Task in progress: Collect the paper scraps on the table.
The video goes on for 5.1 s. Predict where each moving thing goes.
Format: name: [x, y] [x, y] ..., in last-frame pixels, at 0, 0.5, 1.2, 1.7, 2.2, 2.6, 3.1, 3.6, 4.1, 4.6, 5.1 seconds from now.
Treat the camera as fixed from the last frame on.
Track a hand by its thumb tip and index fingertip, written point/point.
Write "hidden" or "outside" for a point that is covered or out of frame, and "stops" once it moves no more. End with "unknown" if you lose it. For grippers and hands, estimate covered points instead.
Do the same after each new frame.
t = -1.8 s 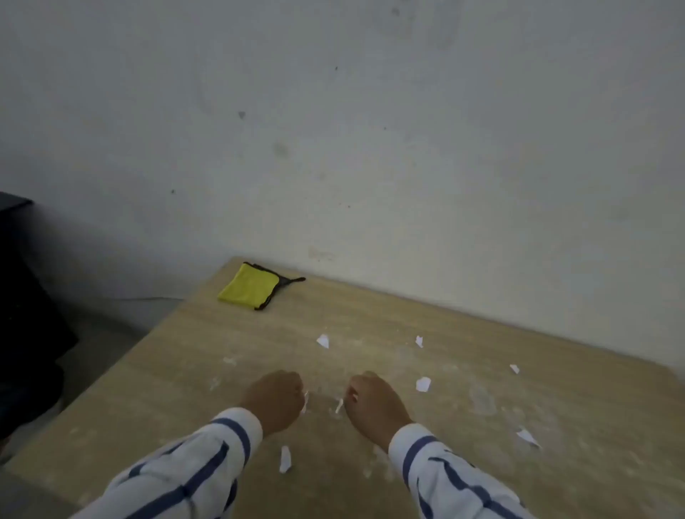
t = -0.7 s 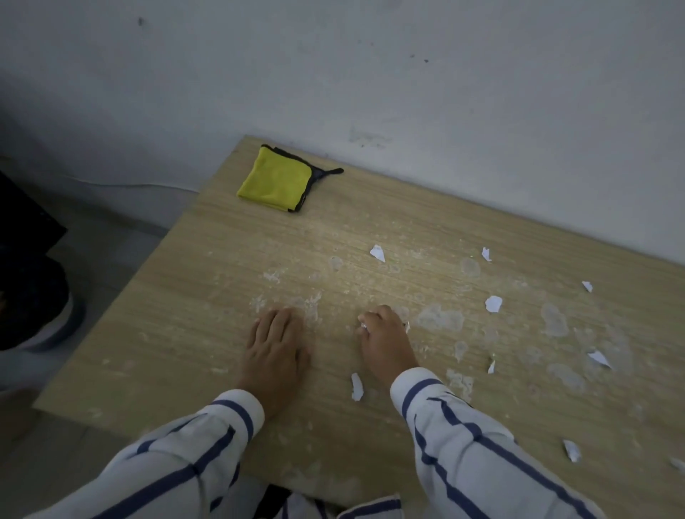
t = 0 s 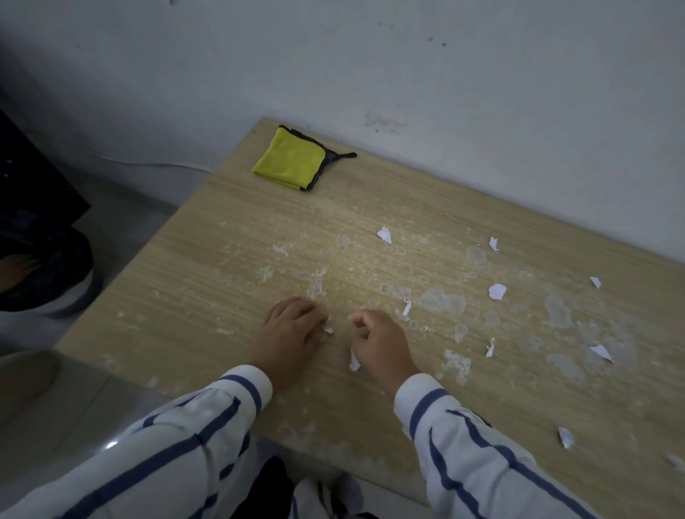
long white paper scrap: [354, 362] [333, 336] [327, 329] [323, 324] stops
thin white paper scrap: [407, 309] [407, 309] [387, 313] [372, 315] [348, 314] [325, 322] hidden hidden hidden hidden hidden
pointed white paper scrap: [384, 235] [384, 235] [384, 235] [384, 235] [347, 250] [313, 313] [320, 317] [311, 315] stops
left hand: [325, 331]/[321, 318] [310, 319]/[306, 319] [333, 298]/[333, 287] [375, 240]/[395, 222] [341, 248]/[351, 250] [307, 308]/[315, 306] [314, 310]/[319, 304] [383, 363]/[397, 344] [431, 362]/[416, 335] [485, 306]/[490, 290] [499, 287]/[497, 290]
right hand: [358, 330]/[347, 319] [342, 323]/[330, 319] [402, 311]/[397, 292] [383, 309]/[372, 308] [354, 307]/[346, 307] [322, 321]/[322, 313] [322, 315]/[323, 305] [421, 350]/[417, 328] [494, 346]/[491, 345] [509, 348]/[498, 350] [509, 344]/[496, 343]

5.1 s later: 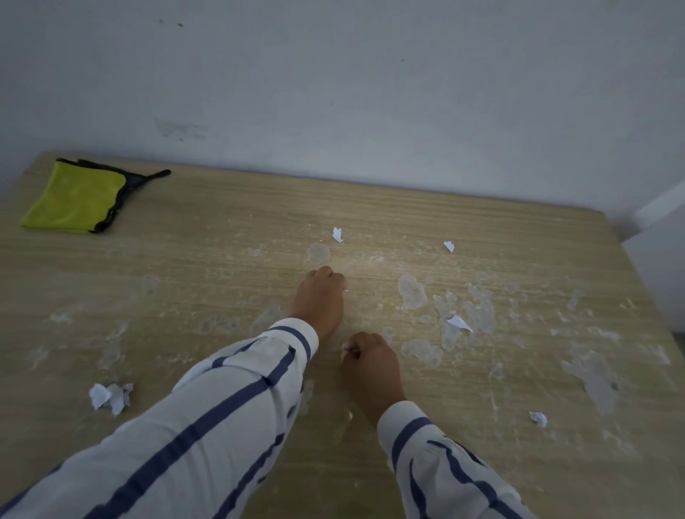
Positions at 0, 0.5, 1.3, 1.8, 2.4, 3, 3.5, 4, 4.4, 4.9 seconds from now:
narrow yellowish-white paper scrap: [346, 348] [265, 363] [109, 394] [121, 386] [123, 391] hidden hidden hidden hidden hidden
rounded white paper scrap: [344, 289] [266, 321] [111, 385] [105, 396] [98, 392] [98, 392] [98, 392] hidden hidden hidden
triangular white paper scrap: [458, 322] [458, 322] [458, 322] [458, 322] [458, 322] [458, 322] [458, 322] [455, 320] [411, 334] hidden
left hand: [338, 286]/[341, 288] [190, 347]/[192, 354] [91, 392]/[109, 390] [86, 395]/[87, 394] [227, 427]/[242, 404] [322, 391]/[308, 351] [326, 379]/[308, 335] [344, 357]/[330, 318] [343, 352]/[334, 317] [237, 364]/[245, 363]
right hand: [354, 349]/[343, 351] [223, 359]/[213, 364] [102, 395]/[102, 407] [121, 384]/[124, 375] [259, 402]/[260, 380] [405, 436]/[409, 412] [399, 393]/[390, 398] [469, 328]/[464, 317] [416, 333]/[402, 333] [246, 370]/[238, 373]

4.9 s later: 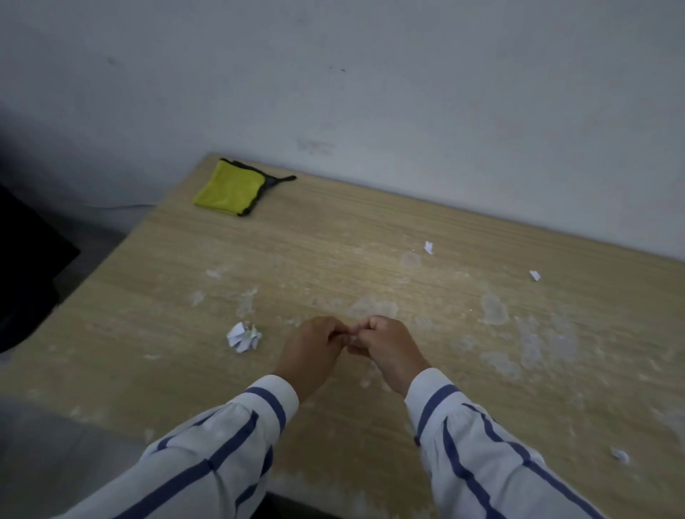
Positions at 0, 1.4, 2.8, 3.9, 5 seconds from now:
crumpled white paper scrap: [428, 247] [428, 247] [416, 252] [304, 287] hidden
left hand: [348, 329]/[352, 331] [277, 312]/[290, 289] [386, 286]/[368, 261] [295, 288]/[303, 284] [257, 322]/[271, 316]
right hand: [351, 338]/[346, 337] [293, 324]/[306, 313] [424, 254]/[419, 255] [305, 287]/[304, 288] [276, 322]/[285, 327]

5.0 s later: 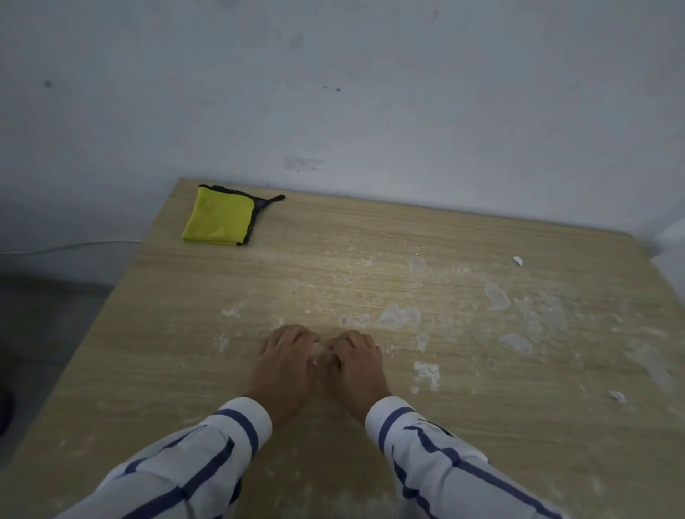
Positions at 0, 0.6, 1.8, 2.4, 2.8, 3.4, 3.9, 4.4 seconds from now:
curled white paper scrap: [618, 396] [618, 396] [600, 381] [545, 308] hidden hidden hidden [289, 357]
small white paper scrap: [518, 260] [518, 260] [518, 260] [518, 267] [518, 272] hidden hidden [282, 360]
left hand: [312, 356]/[314, 346] [459, 380]/[439, 345] [551, 371]/[524, 350] [518, 269]/[524, 254] [514, 269]/[517, 272] [455, 323]/[458, 323] [299, 339]/[302, 342] [281, 356]/[284, 354]
right hand: [330, 352]/[328, 354] [472, 375]/[459, 363] [601, 384]/[591, 388] [552, 314]/[539, 307] [548, 299]/[533, 293] [461, 315]/[453, 317] [306, 339]/[296, 342] [293, 350]/[285, 355]

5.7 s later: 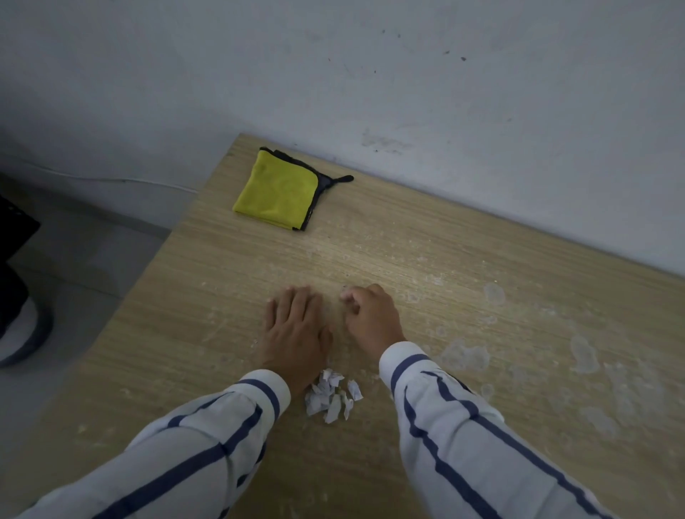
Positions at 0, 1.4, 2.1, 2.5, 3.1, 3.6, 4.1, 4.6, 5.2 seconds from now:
left hand: [326, 323]/[314, 295] [326, 325]/[316, 295] [326, 326]/[313, 298] [326, 326]/[317, 299] [316, 373]/[327, 351] [316, 396]/[323, 370] [319, 392]/[322, 379] [322, 399]/[325, 377] [388, 402]/[383, 381]
right hand: [350, 312]/[340, 297] [346, 308]/[345, 307] [345, 302]/[339, 308] [352, 305]/[347, 310] [357, 363]/[351, 354] [342, 369]/[341, 365] [352, 373]/[352, 393] [367, 368]/[356, 370] [433, 387]/[428, 370]

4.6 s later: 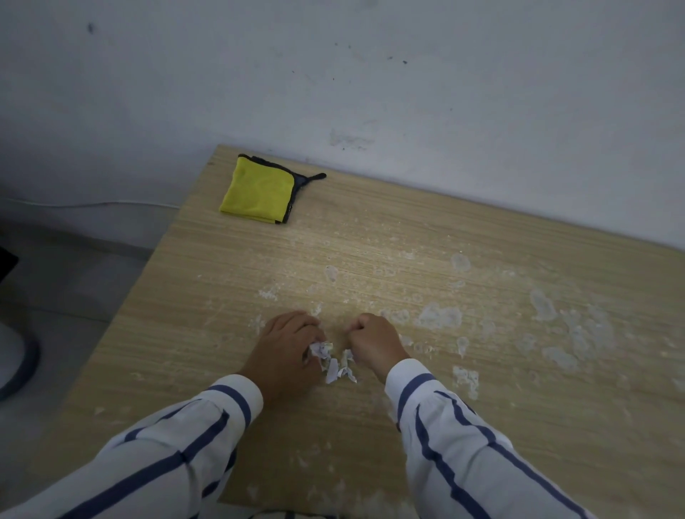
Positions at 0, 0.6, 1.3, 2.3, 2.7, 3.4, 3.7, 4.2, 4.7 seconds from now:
left hand: [317, 360]/[318, 345] [376, 357]/[371, 344] [437, 364]/[411, 333] [475, 379]/[450, 350] [489, 392]/[475, 368] [511, 386]/[497, 386] [457, 358]/[451, 356] [344, 346]/[338, 333] [318, 358]/[317, 346]
right hand: [355, 332]/[345, 336] [414, 343]/[409, 331] [486, 358]/[480, 345] [524, 407]/[509, 393] [519, 401]/[521, 411] [512, 383]/[510, 387] [470, 360]/[477, 368] [353, 345]/[363, 346] [336, 352]/[332, 360]

